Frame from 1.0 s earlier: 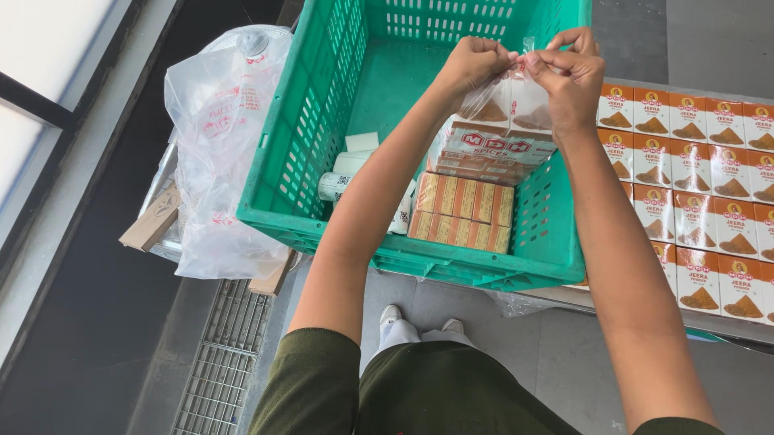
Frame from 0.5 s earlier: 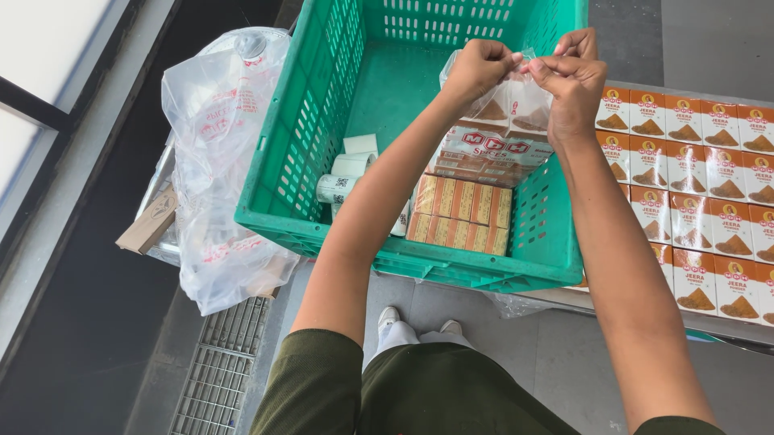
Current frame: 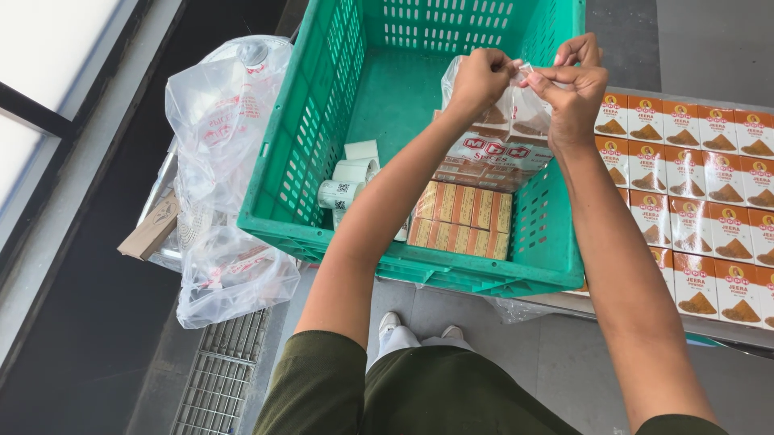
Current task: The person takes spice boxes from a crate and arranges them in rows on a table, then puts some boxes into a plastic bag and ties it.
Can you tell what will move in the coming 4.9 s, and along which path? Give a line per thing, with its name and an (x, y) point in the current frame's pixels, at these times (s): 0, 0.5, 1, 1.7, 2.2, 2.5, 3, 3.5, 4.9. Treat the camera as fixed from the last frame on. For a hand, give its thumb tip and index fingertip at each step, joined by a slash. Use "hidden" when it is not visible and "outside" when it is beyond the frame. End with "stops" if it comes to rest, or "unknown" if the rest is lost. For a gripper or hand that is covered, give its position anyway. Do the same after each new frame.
orange and white jeera powder boxes: (510, 106) (510, 106) (510, 106) (510, 106) (510, 106) (510, 106) (510, 106) (510, 106) (529, 95)
left hand: (523, 63)/(510, 73) (509, 61)/(497, 70) (499, 48)/(490, 66) (483, 111)/(504, 62) (488, 106)/(507, 65) (501, 111)/(515, 95) (474, 95)/(477, 81) (464, 96)/(487, 41) (446, 91)/(488, 17)
right hand: (525, 79)/(525, 71) (533, 81)/(535, 78) (512, 77)/(513, 67) (486, 122)/(498, 102) (495, 128)/(527, 105) (556, 68)/(560, 81) (509, 103)/(509, 100) (513, 101)/(526, 120) (525, 145)/(560, 95)

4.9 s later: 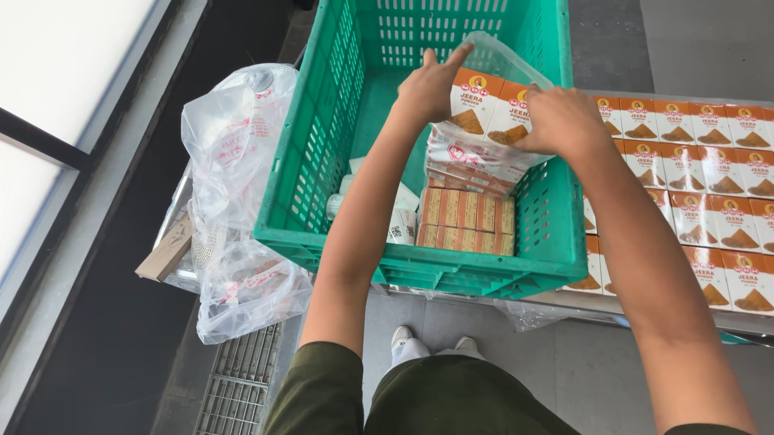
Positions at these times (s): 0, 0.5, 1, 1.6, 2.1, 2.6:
orange and white jeera powder boxes: (496, 105) (469, 101) (494, 64) (771, 164) outside outside
left hand: (433, 110)/(466, 39) (451, 83)/(465, 48) (516, 38)/(487, 18) (618, 101)/(601, 73) outside outside
right hand: (513, 154)/(541, 105) (482, 144)/(479, 80) (515, 121)/(537, 36) (630, 186)/(715, 127) outside outside

